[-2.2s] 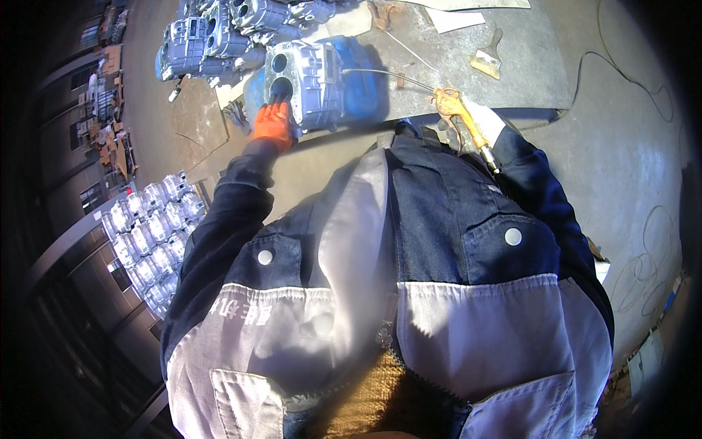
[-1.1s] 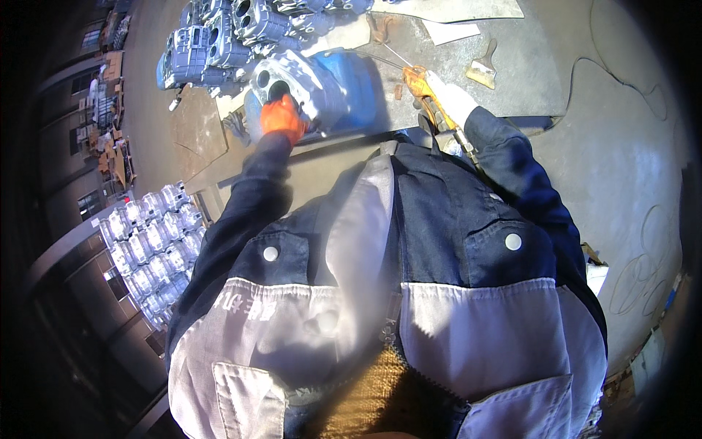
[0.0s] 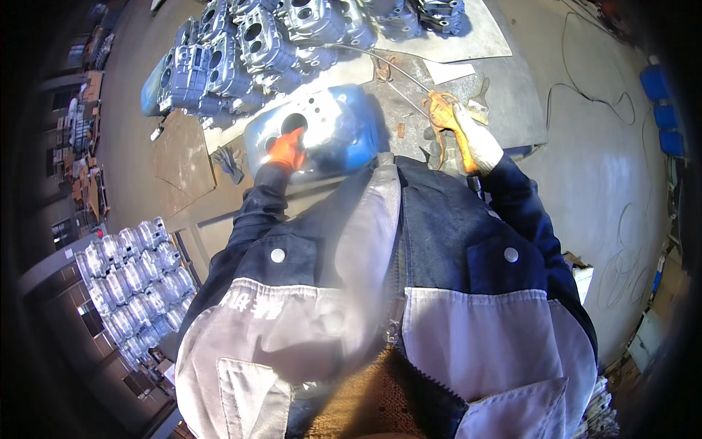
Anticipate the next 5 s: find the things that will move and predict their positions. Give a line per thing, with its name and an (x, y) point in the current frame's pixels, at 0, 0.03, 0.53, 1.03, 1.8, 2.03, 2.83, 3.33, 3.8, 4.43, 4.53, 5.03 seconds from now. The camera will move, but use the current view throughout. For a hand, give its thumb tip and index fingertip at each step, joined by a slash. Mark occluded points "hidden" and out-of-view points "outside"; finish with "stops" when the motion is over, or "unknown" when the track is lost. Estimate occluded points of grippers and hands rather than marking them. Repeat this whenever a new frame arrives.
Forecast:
silver cast metal gearbox housing: (302, 130) (301, 128) (284, 131) (286, 132) stops
orange air blow gun with long nozzle: (444, 114) (445, 116) (441, 114) (464, 155) (437, 142) (445, 143) (444, 153) stops
left hand: (304, 148)/(302, 129) (303, 147)/(300, 127) (310, 137)/(308, 129) (327, 147)/(323, 143) (312, 155)/(314, 147) stops
right hand: (455, 110)/(434, 111) (455, 111)/(434, 110) (455, 106)/(428, 104) (479, 146)/(450, 159) (446, 128)/(427, 135) (454, 132)/(436, 139) (452, 139)/(435, 147) (453, 139)/(434, 143) (450, 138)/(432, 145) (458, 141)/(439, 153) stops

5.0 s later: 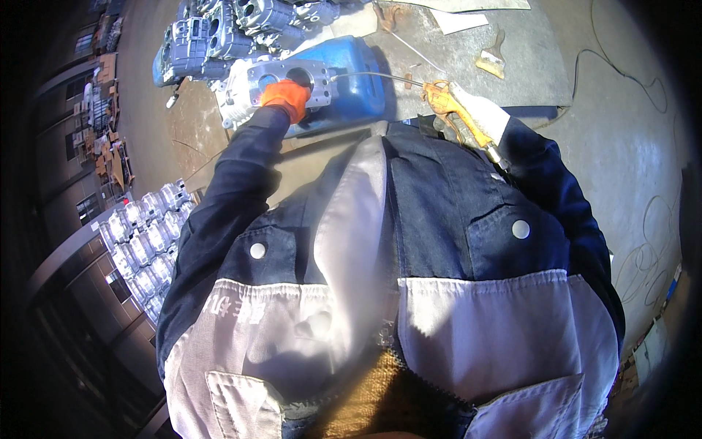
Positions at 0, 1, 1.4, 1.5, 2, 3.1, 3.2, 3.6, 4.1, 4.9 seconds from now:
silver cast metal gearbox housing: (274, 91) (275, 92) (275, 91) (291, 91) (292, 91) (294, 84) (292, 84) (295, 84) (297, 86) (274, 101)
orange air blow gun with long nozzle: (442, 101) (440, 109) (463, 90) (482, 82) (402, 101) (416, 76) (403, 76) (440, 105) (424, 98) (416, 40)
left hand: (300, 108)/(302, 97) (300, 108)/(298, 97) (295, 98)/(294, 86) (288, 85)/(287, 75) (261, 101)/(259, 91) (282, 99)/(282, 104) (279, 100)/(279, 104) (280, 103)/(282, 107) (283, 104)/(282, 108) (266, 128)/(254, 123)
right hand: (452, 89)/(433, 97) (448, 92)/(432, 107) (474, 78)/(452, 78) (494, 75)/(471, 73) (400, 91)/(397, 104) (420, 78)/(431, 91) (407, 80)/(418, 84) (451, 98)/(443, 105) (431, 83)/(421, 97) (417, 27)/(401, 37)

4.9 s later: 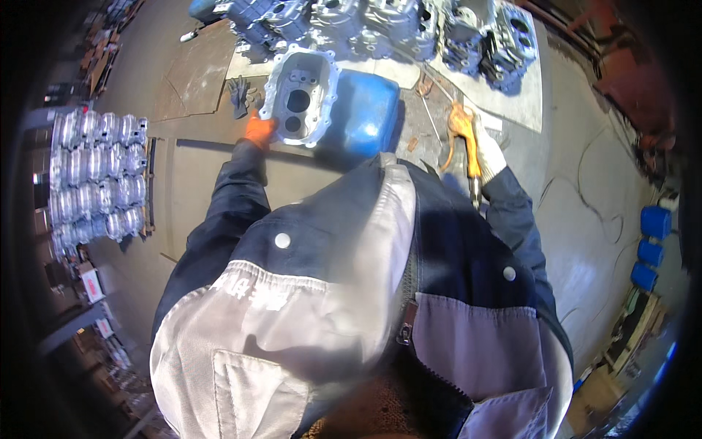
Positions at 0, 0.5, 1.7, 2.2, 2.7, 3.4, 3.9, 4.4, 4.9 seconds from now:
silver cast metal gearbox housing: (299, 98) (278, 98) (289, 102) (323, 103) (313, 85) (293, 87) (262, 103) (270, 163) (359, 318)
orange air blow gun with long nozzle: (462, 124) (432, 109) (435, 102) (459, 133) (431, 133) (405, 126) (393, 119) (440, 129) (357, 169)
left hand: (278, 118)/(267, 106) (304, 110)/(293, 99) (280, 100)/(284, 97) (297, 117)/(295, 108) (347, 114)/(352, 103) (305, 110)/(306, 103) (252, 104)/(244, 111) (261, 175)/(255, 170) (361, 324)/(358, 324)
right hand: (472, 117)/(451, 114) (439, 104)/(427, 105) (437, 96)/(431, 102) (467, 126)/(451, 128) (431, 140)/(430, 139) (418, 125)/(404, 121) (394, 123)/(392, 124) (445, 118)/(432, 127) (350, 161)/(368, 172)

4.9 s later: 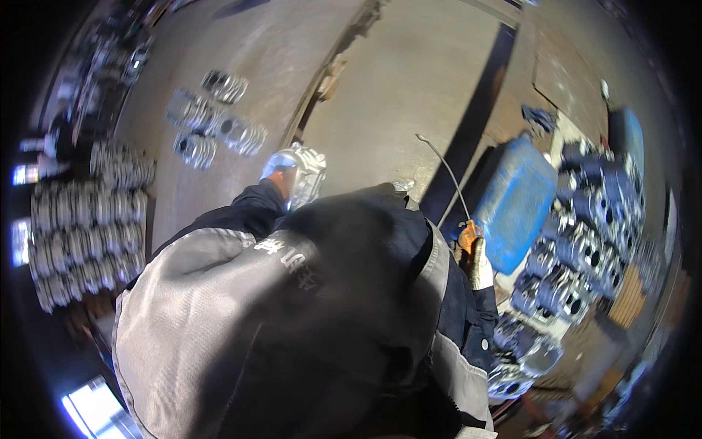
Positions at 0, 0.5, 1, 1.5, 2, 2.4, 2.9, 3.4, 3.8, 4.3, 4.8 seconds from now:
silver cast metal gearbox housing: (296, 176) (251, 211) (223, 176) (230, 176) hidden hidden hidden hidden hidden hidden hidden
orange air blow gun with long nozzle: (471, 238) (407, 171) (358, 144) (337, 153) (374, 239) (384, 307) (364, 323) (329, 274) (350, 293) (406, 334) (423, 352)
silver cast metal gearbox housing: (537, 354) (537, 354) (537, 354) (537, 354) (537, 354) (537, 354) (537, 354) (538, 357) (535, 351) (556, 293) (525, 228)
left hand: (290, 177)/(289, 173) (241, 199)/(239, 197) (230, 185)/(230, 185) (229, 170)/(230, 171) (294, 134)/(295, 133) (387, 154)/(393, 152) (535, 295)/(546, 292) (516, 332)/(523, 335) (509, 335)/(514, 334) (578, 271)/(574, 269) (506, 249)/(507, 237)
right hand: (483, 239)/(462, 244) (417, 165)/(407, 170) (364, 134)/(365, 146) (338, 146)/(344, 150) (365, 246)/(365, 237) (373, 310)/(380, 299) (354, 325)/(361, 319) (326, 268)/(330, 264) (352, 285)/(357, 280) (399, 333)/(410, 321) (420, 364)/(428, 349)

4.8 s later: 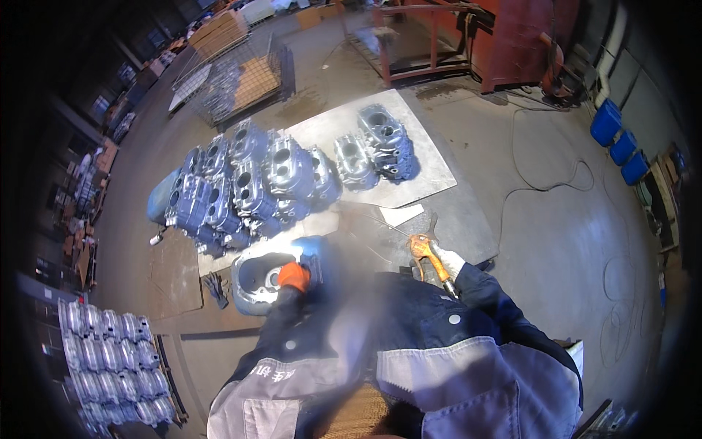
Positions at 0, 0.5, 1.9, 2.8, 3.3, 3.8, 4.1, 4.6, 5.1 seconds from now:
orange air blow gun with long nozzle: (421, 248) (415, 265) (386, 273) (395, 280) (406, 273) (410, 278) (392, 280) (388, 282) (399, 283)
silver cast metal gearbox housing: (272, 281) (272, 277) (280, 273) (280, 273) (285, 268) (282, 271) stops
left hand: (302, 265)/(297, 270) (292, 306)/(278, 282) (289, 306)/(273, 281) (289, 303)/(275, 281) (296, 264)/(283, 253) (292, 310)/(280, 304) (293, 309)/(282, 303) (283, 308)/(281, 305) (277, 310)/(277, 305)
right hand: (431, 240)/(416, 245) (424, 262)/(409, 266) (389, 269)/(382, 274) (398, 274)/(389, 284) (411, 267)/(403, 279) (417, 272)/(404, 281) (396, 272)/(383, 281) (395, 271)/(384, 282) (401, 278)/(389, 281)

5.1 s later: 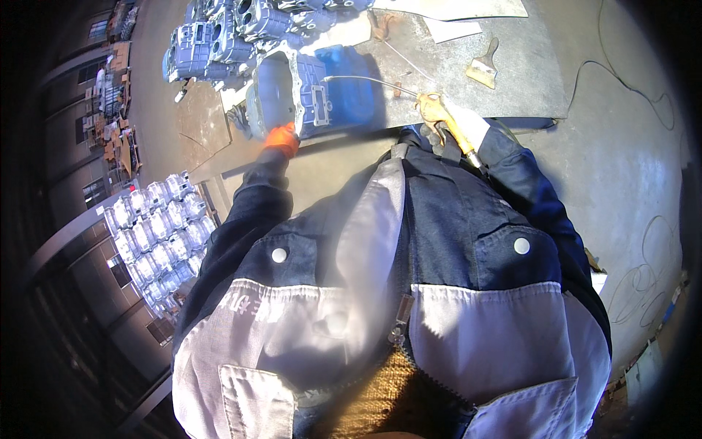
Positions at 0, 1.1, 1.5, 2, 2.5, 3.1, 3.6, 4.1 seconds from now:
left hand: (292, 135)/(293, 129) (294, 135)/(296, 128) (294, 131)/(295, 128) (300, 127)/(297, 127) (298, 125)/(296, 127) (299, 127)/(297, 125) (299, 129)/(297, 127) (296, 133)/(289, 114)
right hand: (437, 103)/(423, 105) (434, 101)/(418, 106) (433, 98)/(417, 105) (435, 105)/(421, 110) (432, 105)/(415, 114) (444, 120)/(430, 121) (444, 107)/(431, 117) (452, 100)/(432, 109)

